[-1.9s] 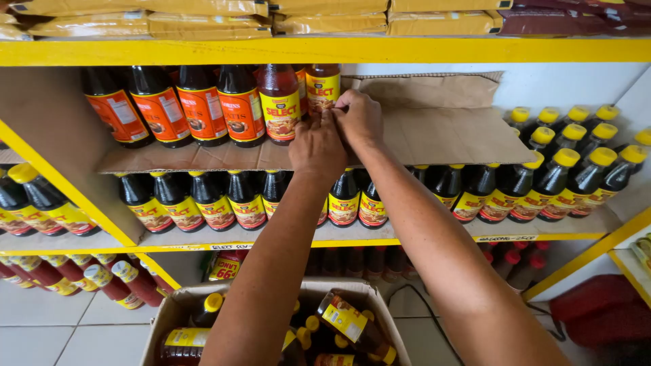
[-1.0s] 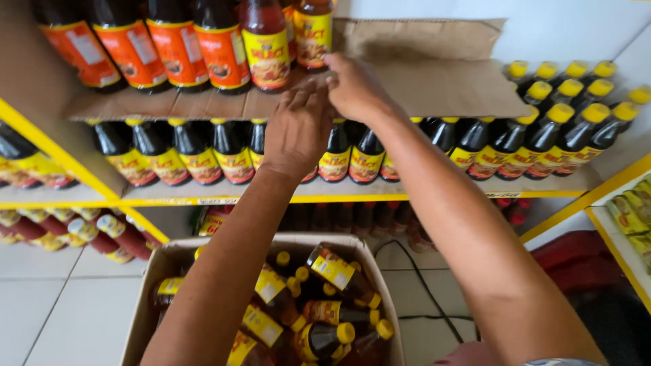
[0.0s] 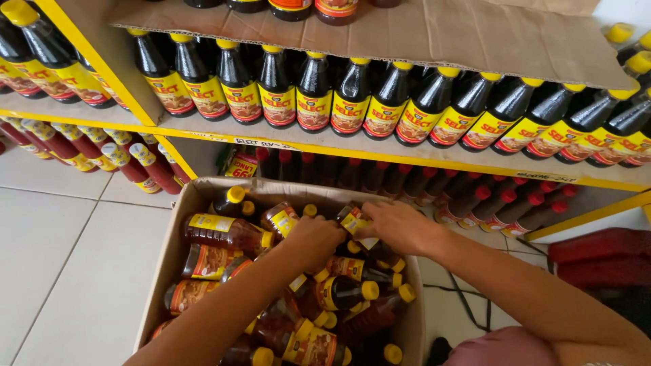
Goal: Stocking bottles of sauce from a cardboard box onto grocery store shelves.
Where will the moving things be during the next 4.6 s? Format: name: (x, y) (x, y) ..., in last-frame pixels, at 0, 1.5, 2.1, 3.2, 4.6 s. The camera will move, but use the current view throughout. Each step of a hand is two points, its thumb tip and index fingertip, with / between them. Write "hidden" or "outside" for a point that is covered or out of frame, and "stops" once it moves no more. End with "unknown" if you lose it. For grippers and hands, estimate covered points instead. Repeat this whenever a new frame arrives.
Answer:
amber Select sauce bottle: (366, 234) (356, 220) (368, 113) outside outside
left hand: (326, 252)/(336, 241) (352, 241)/(343, 201) (380, 169)/(356, 104) (440, 31)/outside (410, 44)/outside
right hand: (377, 236)/(357, 237) (374, 239)/(352, 202) (380, 163)/(382, 116) (427, 4)/outside (407, 35)/outside

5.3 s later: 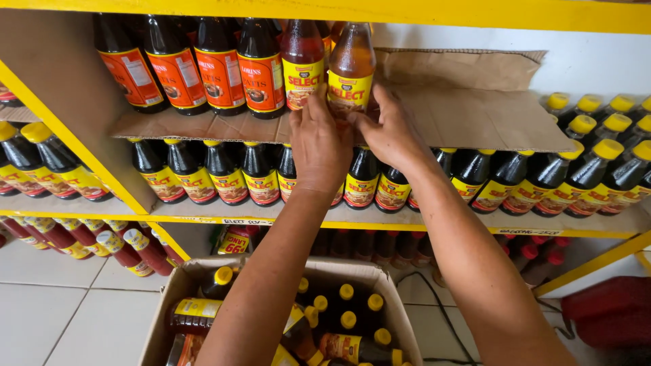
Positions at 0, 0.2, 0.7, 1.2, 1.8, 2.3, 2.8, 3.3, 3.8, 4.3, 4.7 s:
amber Select sauce bottle: (299, 334) (299, 334) (299, 334) (299, 334) (299, 334) (299, 334) (290, 336) (285, 306) (303, 233) (232, 160) (101, 96)
left hand: (346, 122)/(319, 82) (346, 121)/(327, 105) (345, 128)/(341, 111) (348, 132)/(335, 120) (335, 175)/(341, 152) (276, 289)/(286, 279) (281, 305)/(288, 299) (254, 310)/(272, 277) (295, 272)/(268, 239) (248, 219)/(213, 185) (155, 156)/(106, 131)
right hand: (350, 117)/(359, 91) (350, 113)/(363, 93) (360, 119)/(363, 107) (361, 127)/(360, 104) (358, 156)/(350, 125) (329, 292)/(321, 278) (340, 346)/(315, 346) (340, 320)/(315, 306) (291, 281)/(294, 236) (241, 200)/(254, 157) (145, 140)/(138, 97)

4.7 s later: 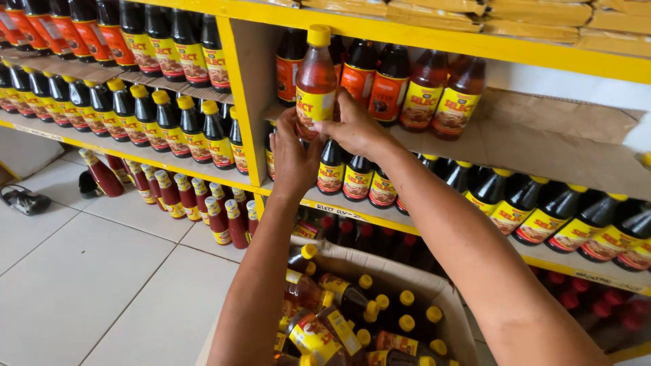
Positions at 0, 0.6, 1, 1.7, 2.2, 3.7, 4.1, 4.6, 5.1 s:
amber Select sauce bottle: (315, 86) (286, 79) (274, 75) (266, 73) (267, 72) (270, 80) stops
amber Select sauce bottle: (344, 333) (344, 333) (344, 333) (344, 333) (344, 333) (344, 333) (344, 333) outside (404, 304)
left hand: (322, 136)/(299, 112) (299, 123)/(269, 102) (287, 122)/(267, 105) (274, 138)/(258, 105) (281, 142)/(262, 103) (339, 262)/(341, 258) outside/(379, 344) outside/(390, 365) (400, 314)/(402, 291)
right hand: (315, 124)/(317, 93) (296, 111)/(312, 82) (287, 107)/(299, 88) (276, 106)/(291, 91) (278, 107)/(291, 89) (378, 287)/(370, 277) (438, 348)/(426, 350) (438, 355)/(429, 357) (433, 338)/(406, 324)

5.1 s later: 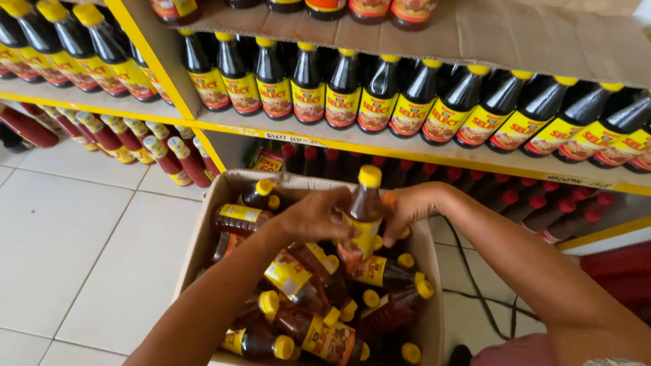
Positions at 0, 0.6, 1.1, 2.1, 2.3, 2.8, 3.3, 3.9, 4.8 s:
amber Select sauce bottle: (362, 221) (322, 55) outside outside outside outside outside outside outside
amber Select sauce bottle: (325, 274) (325, 274) (325, 274) (325, 274) (325, 274) (325, 274) (325, 274) (325, 274) (324, 253)
left hand: (352, 234)/(356, 210) (310, 130)/(301, 72) (254, 61)/(224, 6) (220, 21)/outside (206, 21)/(194, 5) (199, 33)/outside (227, 58)/outside (239, 79)/(220, 29) (318, 250)/(326, 226)
right hand: (390, 250)/(365, 240) (321, 121)/(314, 91) (253, 46)/(254, 6) (240, 13)/outside (228, 11)/outside (212, 4)/outside (210, 3)/outside (237, 6)/outside (360, 266)/(355, 265)

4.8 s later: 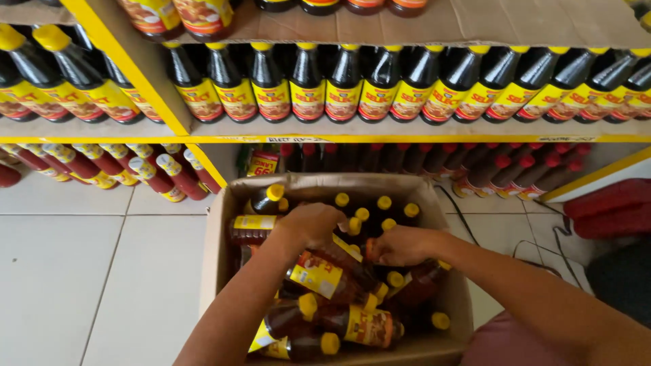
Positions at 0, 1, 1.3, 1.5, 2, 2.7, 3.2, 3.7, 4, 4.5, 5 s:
amber Select sauce bottle: (346, 258) (376, 244) (389, 177) (399, 158) (428, 146) (346, 54) outside outside outside outside (290, 30)
left hand: (341, 257)/(343, 231) (345, 260)/(358, 226) (376, 218)/(371, 167) (392, 197)/(361, 151) (385, 197)/(374, 145) (347, 114)/(311, 68) (279, 28)/outside (264, 22)/(226, 0) (260, 24)/(238, 11) (264, 45)/(239, 8) (333, 167)/(331, 144)
right hand: (382, 263)/(375, 262) (406, 241)/(386, 238) (392, 215)/(378, 177) (386, 201)/(385, 167) (430, 166)/(408, 144) (350, 105)/(354, 47) (279, 18)/outside (270, 4)/outside (263, 2)/outside (262, 3)/outside (338, 133)/(335, 95)

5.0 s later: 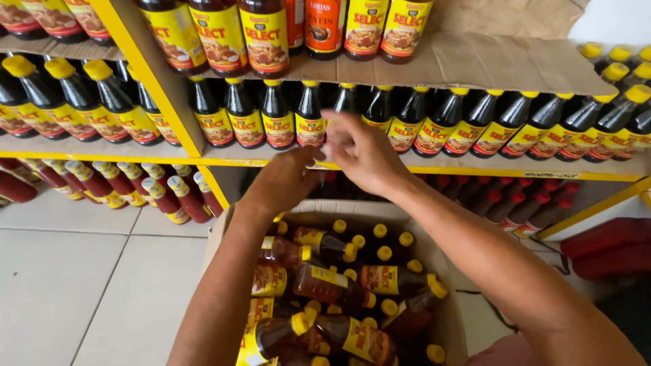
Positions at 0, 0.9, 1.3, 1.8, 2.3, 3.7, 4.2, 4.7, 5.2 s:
amber Select sauce bottle: (331, 287) (331, 287) (329, 281) (340, 285) (357, 226) outside outside outside outside
left hand: (322, 178)/(321, 158) (370, 278)/(368, 275) (353, 302)/(351, 280) (320, 298)/(328, 267) (340, 254)/(333, 217) (334, 72)/(302, 30) (308, 67)/(293, 47) (312, 76)/(302, 43) (307, 87)/(302, 47)
right hand: (327, 148)/(325, 115) (398, 271)/(401, 267) (392, 290)/(394, 293) (372, 326)/(360, 324) (354, 238)/(341, 253) (330, 49)/(330, 4) (324, 47)/(327, 3) (319, 45)/(325, 18) (317, 47)/(324, 22)

